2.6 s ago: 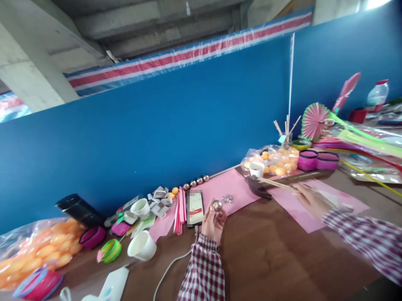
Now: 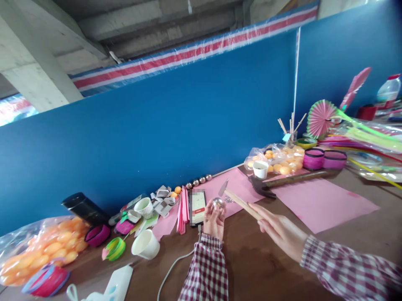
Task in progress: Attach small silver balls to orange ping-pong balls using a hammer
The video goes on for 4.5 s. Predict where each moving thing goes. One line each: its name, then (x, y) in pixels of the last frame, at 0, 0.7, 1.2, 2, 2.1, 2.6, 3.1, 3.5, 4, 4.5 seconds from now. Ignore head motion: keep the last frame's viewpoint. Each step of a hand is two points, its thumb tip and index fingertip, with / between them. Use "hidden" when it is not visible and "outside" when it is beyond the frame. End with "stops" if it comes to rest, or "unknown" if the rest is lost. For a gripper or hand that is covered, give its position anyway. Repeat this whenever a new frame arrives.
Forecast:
small hammer with light wooden handle: (253, 212) (249, 217) (254, 215) (254, 218) (254, 217) (252, 223) (252, 216) (251, 220) (252, 220) (254, 218)
right hand: (263, 218)/(250, 204) (262, 223)/(249, 209) (262, 222)/(250, 206) (262, 227)/(249, 210) (263, 225)/(250, 207) (262, 228)/(249, 212) (262, 226)/(248, 208) (261, 228)/(245, 208) (259, 229)/(247, 210) (263, 224)/(252, 207)

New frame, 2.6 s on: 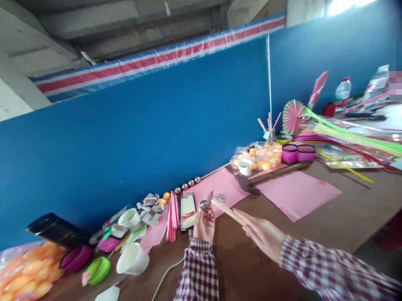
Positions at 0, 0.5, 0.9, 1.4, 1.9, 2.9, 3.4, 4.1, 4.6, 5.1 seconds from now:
ball covered in silver studs: (204, 206) (208, 204) (208, 205) (207, 205) (210, 204) (210, 203) (207, 204) (208, 204) (210, 205) (213, 207)
small hammer with light wooden handle: (240, 220) (240, 214) (239, 218) (240, 217) (242, 215) (246, 210) (244, 217) stops
right hand: (249, 224)/(237, 209) (249, 222)/(236, 206) (248, 224)/(233, 206) (247, 225)/(235, 208) (250, 220)/(240, 205) (254, 217)/(245, 202) (251, 221)/(242, 208) (252, 222)/(243, 205) (255, 221)/(244, 205) (256, 220)/(244, 205)

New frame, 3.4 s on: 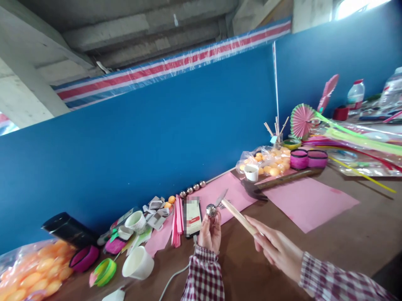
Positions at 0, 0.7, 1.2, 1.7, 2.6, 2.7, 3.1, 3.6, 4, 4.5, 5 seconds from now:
ball covered in silver studs: (211, 211) (212, 211) (214, 212) (217, 214) (218, 214) (218, 213) (220, 212) (219, 213) (216, 218) (217, 214) (217, 213)
left hand: (209, 216)/(211, 211) (210, 216)/(211, 210) (211, 215)/(209, 206) (215, 216)/(211, 207) (222, 218)/(213, 206) (222, 217)/(213, 206) (225, 218)/(215, 208) (224, 218)/(207, 205) (224, 217)/(214, 207) stops
right hand: (256, 231)/(247, 217) (257, 231)/(248, 213) (260, 230)/(249, 213) (261, 229)/(249, 214) (264, 232)/(248, 214) (264, 231)/(248, 213) (263, 233)/(246, 213) (262, 228)/(246, 211) (263, 235)/(246, 214) (265, 228)/(249, 210) (264, 232)/(248, 213)

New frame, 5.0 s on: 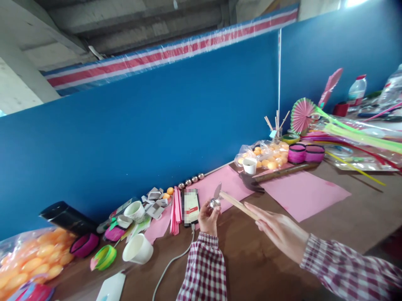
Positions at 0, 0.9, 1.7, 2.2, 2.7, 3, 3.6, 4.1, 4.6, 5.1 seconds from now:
small hammer with light wooden handle: (250, 213) (249, 218) (267, 202) (298, 186) (302, 184) stops
left hand: (219, 207)/(211, 198) (214, 206)/(212, 201) (208, 204)/(211, 202) (211, 205)/(212, 202) (209, 205)/(209, 204) (210, 205)/(209, 202) (210, 203)/(209, 200) (211, 203)/(208, 197) (214, 203)/(209, 198) (217, 204)/(211, 196)
right hand: (260, 220)/(246, 204) (261, 224)/(247, 207) (277, 209)/(261, 194) (307, 189)/(294, 181) (263, 191)/(255, 185) (228, 196)/(227, 198) (224, 195)/(223, 195) (220, 197)/(219, 199) (219, 200)/(220, 201) (220, 201)/(220, 202)

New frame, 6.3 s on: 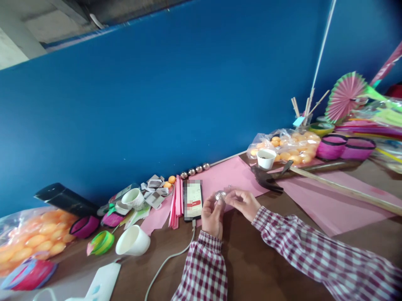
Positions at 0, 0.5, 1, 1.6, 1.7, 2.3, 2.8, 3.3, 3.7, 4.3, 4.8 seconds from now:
right hand: (226, 200)/(227, 201) (227, 200)/(227, 201) (227, 200)/(226, 201) (227, 199)/(227, 201) (227, 199)/(226, 201) (227, 201)/(227, 202) (228, 200)/(226, 193) (227, 200)/(224, 192) (227, 198)/(225, 192) (226, 207)/(222, 195) (227, 201)/(222, 191)

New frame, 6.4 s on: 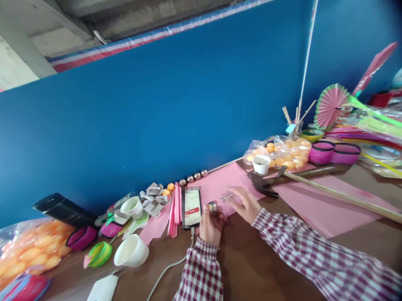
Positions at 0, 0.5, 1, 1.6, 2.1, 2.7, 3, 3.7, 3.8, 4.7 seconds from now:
ball covered in silver studs: (213, 207) (212, 209) (213, 207) (213, 209) (213, 209) (213, 208) (212, 208) (217, 207) (217, 207) (221, 209)
small hammer with light wooden handle: (329, 191) (333, 192) (316, 199) (251, 231) (249, 234) (249, 238) (252, 235) (255, 235) (256, 235) (259, 234)
left hand: (207, 205)/(217, 204) (207, 205)/(212, 198) (208, 207)/(211, 205) (208, 207)/(212, 209) (207, 208)/(214, 208) (208, 208)/(211, 210) (207, 207)/(211, 208) (216, 211)/(212, 199) (217, 211)/(212, 199) (226, 215)/(218, 202)
right hand: (228, 201)/(223, 189) (307, 188)/(300, 177) (317, 206)/(307, 202) (263, 240)/(250, 224) (262, 239)/(251, 226) (262, 242)/(251, 229) (264, 241)/(253, 228) (268, 239)/(257, 228) (267, 238)/(256, 228) (272, 238)/(259, 226)

